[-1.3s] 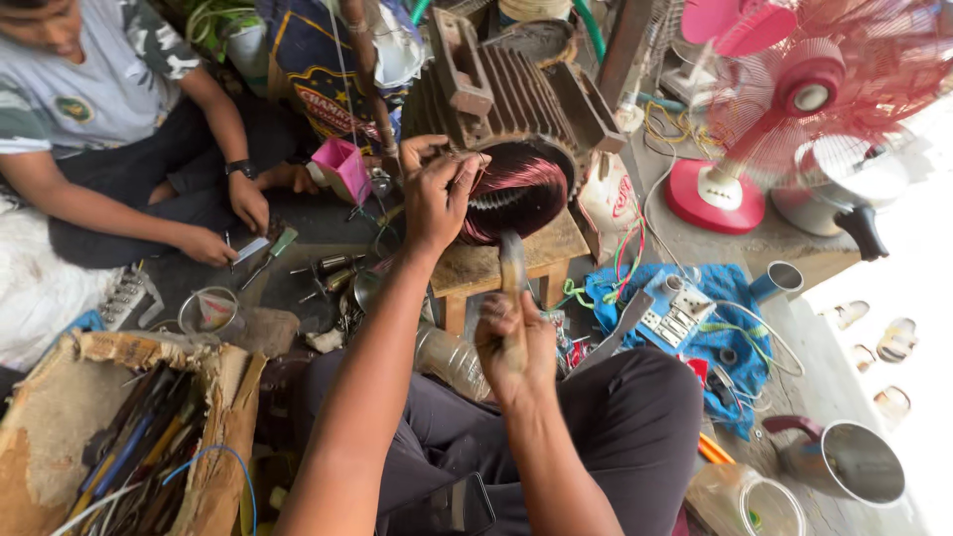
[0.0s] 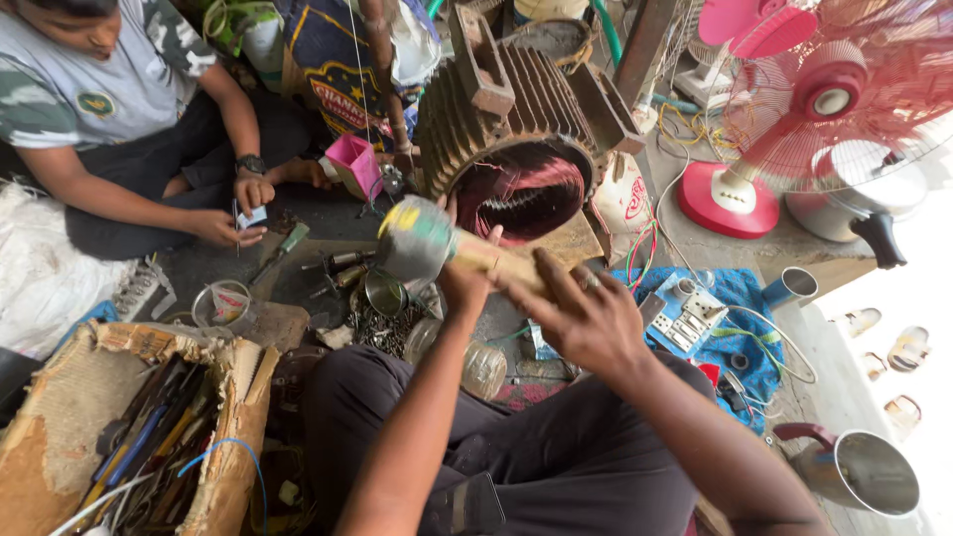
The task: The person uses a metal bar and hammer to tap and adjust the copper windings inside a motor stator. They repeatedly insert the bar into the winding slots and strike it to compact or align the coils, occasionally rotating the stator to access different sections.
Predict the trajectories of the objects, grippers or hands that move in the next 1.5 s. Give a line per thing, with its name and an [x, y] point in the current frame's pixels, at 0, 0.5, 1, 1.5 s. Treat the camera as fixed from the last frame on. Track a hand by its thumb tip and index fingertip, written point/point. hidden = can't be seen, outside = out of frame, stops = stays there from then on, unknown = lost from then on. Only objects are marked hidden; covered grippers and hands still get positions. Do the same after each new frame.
wooden-handled mallet: [465, 256] [532, 257] [653, 225] [600, 261]
left hand: [500, 235]/[450, 206] [486, 224]/[451, 188] [489, 205]/[470, 177] [490, 221]/[451, 204]
right hand: [543, 305]/[498, 269] [581, 303]/[557, 262] [610, 277]/[621, 252] [581, 296]/[611, 271]

